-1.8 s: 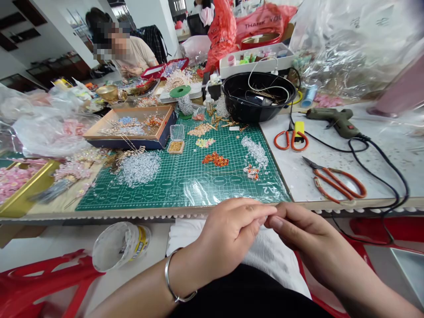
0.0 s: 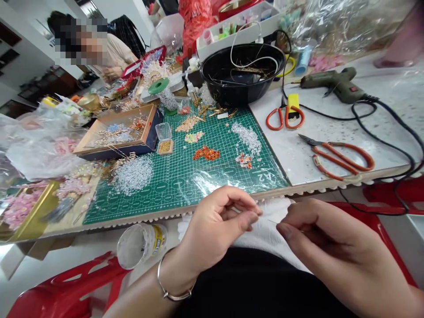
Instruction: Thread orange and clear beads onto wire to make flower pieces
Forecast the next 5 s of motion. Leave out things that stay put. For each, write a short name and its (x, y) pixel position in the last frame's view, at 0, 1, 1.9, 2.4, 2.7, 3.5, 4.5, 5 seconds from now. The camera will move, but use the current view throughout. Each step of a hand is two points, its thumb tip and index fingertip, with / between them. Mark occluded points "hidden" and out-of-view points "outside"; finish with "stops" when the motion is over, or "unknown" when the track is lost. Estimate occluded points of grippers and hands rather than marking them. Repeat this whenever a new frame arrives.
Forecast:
thin beading wire with threaded beads: (272, 222) (255, 223) (269, 219) (270, 227) (264, 228) hidden (266, 232) (262, 235)
orange bead: hidden hidden (258, 213) (263, 222) (260, 226) hidden hidden hidden
left hand: (256, 211)/(253, 206) (204, 155)/(208, 156) (263, 213)/(252, 210) (270, 227)/(258, 220) (272, 238)/(257, 219) (206, 180)/(212, 177) (259, 231)/(252, 223) (260, 238)/(252, 228)
right hand: (282, 225)/(290, 245) (258, 222)/(272, 240) (274, 225)/(276, 237) (276, 233)/(279, 249) (267, 231)/(269, 247) (259, 212)/(262, 225) (277, 236)/(278, 257) (275, 239)/(275, 259)

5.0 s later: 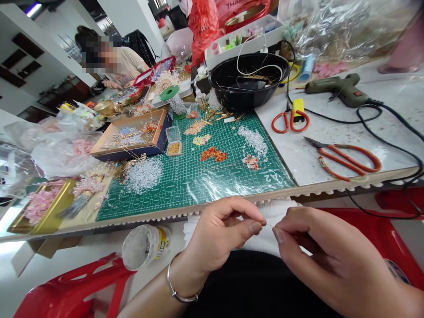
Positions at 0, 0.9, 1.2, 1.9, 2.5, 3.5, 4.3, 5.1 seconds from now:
thin beading wire with threaded beads: (271, 226) (269, 228) (265, 221) hidden hidden (283, 225) (279, 219) (276, 206)
left hand: (269, 228)/(261, 221) (268, 229)/(267, 221) (265, 219)/(260, 222) (236, 131)/(233, 139) (264, 178)/(259, 172) (284, 219)/(273, 214) (281, 216)/(269, 203) (283, 210)/(270, 215)
right hand: (283, 229)/(284, 247) (278, 230)/(283, 250) (270, 224)/(263, 225) (275, 212)/(279, 224) (287, 201)/(292, 214) (296, 227)/(304, 249) (286, 219)/(295, 240) (279, 213)/(273, 219)

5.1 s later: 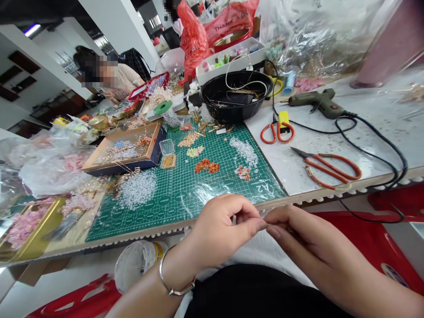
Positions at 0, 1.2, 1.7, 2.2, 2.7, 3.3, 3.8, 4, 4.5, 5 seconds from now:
thin beading wire with threaded beads: (265, 221) hidden hidden (271, 236) (273, 238) (270, 231) hidden hidden hidden (294, 257)
right hand: (268, 228)/(263, 234) (273, 232)/(279, 251) (286, 232)/(293, 247) (284, 239)/(291, 260) (277, 236)/(286, 256) (275, 238)/(272, 241) (284, 253)/(288, 265) unknown

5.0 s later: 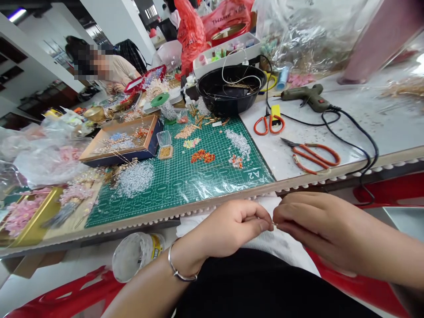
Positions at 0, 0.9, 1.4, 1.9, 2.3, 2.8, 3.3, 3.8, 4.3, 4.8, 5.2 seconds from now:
thin beading wire with threaded beads: (274, 225) (232, 205) (265, 199) (242, 193) (259, 218) hidden hidden hidden (265, 196) (260, 198) (253, 196)
orange bead: hidden (233, 151) (235, 190) (236, 183) (255, 219) hidden hidden hidden (275, 185) (270, 186) hidden
left hand: (272, 223)/(273, 230) (228, 167)/(230, 170) (237, 198)/(236, 208) (248, 198)/(243, 206) (265, 238)/(256, 243) (251, 207)/(251, 214) (226, 134)/(228, 139) (251, 170)/(245, 170) (254, 187)/(248, 185) (254, 192)/(248, 188) (251, 198)/(254, 201)
right hand: (280, 221)/(276, 226) (248, 222)/(246, 228) unknown

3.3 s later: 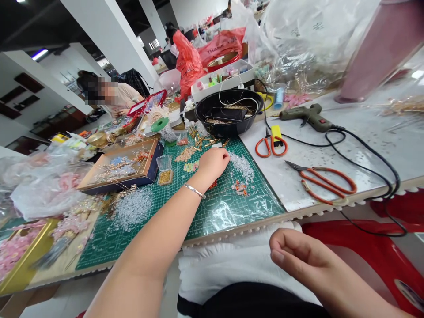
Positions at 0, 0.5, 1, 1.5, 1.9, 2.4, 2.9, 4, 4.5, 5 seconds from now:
thin beading wire with threaded beads: hidden hidden (281, 251) (276, 253) (266, 245) hidden hidden (271, 267) (257, 259) (259, 252)
orange bead: hidden hidden (292, 237) (286, 237) hidden hidden hidden (285, 245) (281, 239) (277, 233)
left hand: (229, 158)/(230, 163) (261, 215)/(253, 211) (266, 239)/(259, 234) (267, 247)/(259, 239) (264, 250)/(268, 252) (228, 161)/(230, 166) (227, 161)/(228, 164) (260, 253)/(253, 246) (254, 261)/(254, 267) (207, 187)/(209, 187)
right hand: (262, 249)/(280, 265) (283, 227)/(293, 244) (288, 254)/(303, 280) (280, 255)/(293, 282) (265, 250)/(262, 250) (278, 253)/(279, 265) (267, 247)/(283, 268) (277, 273)/(289, 303) (256, 263)/(257, 270) (262, 252)/(269, 274)

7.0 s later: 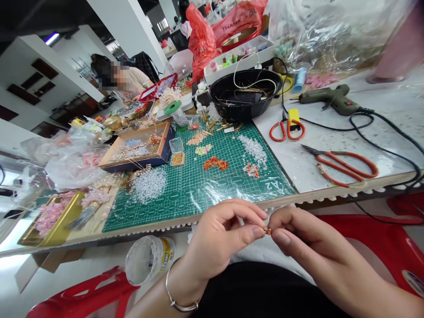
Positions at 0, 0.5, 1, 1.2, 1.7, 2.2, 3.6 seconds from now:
thin beading wire with threaded beads: (270, 231) (259, 224) (250, 218) (265, 209) (279, 214) (286, 218) (262, 232)
orange bead: hidden hidden hidden (266, 208) (280, 214) (287, 218) (282, 210)
left hand: (271, 234)/(269, 232) (257, 225)/(260, 230) (239, 208)/(244, 210) (178, 157)/(182, 156) (181, 160)/(178, 156) (177, 157)/(175, 154) (255, 216)/(262, 231)
right hand: (270, 231)/(269, 244) (254, 224)/(252, 231) (253, 220)/(261, 240) (259, 230)/(269, 251) (258, 241)/(272, 259) (261, 240)/(276, 262) (267, 235)/(281, 261)

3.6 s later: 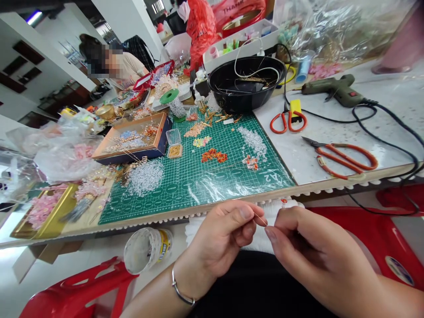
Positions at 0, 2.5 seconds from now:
thin beading wire with threaded beads: (263, 223) (294, 209)
orange bead: (284, 201) (279, 220)
left hand: (256, 207)/(263, 222) (298, 246)/(285, 211)

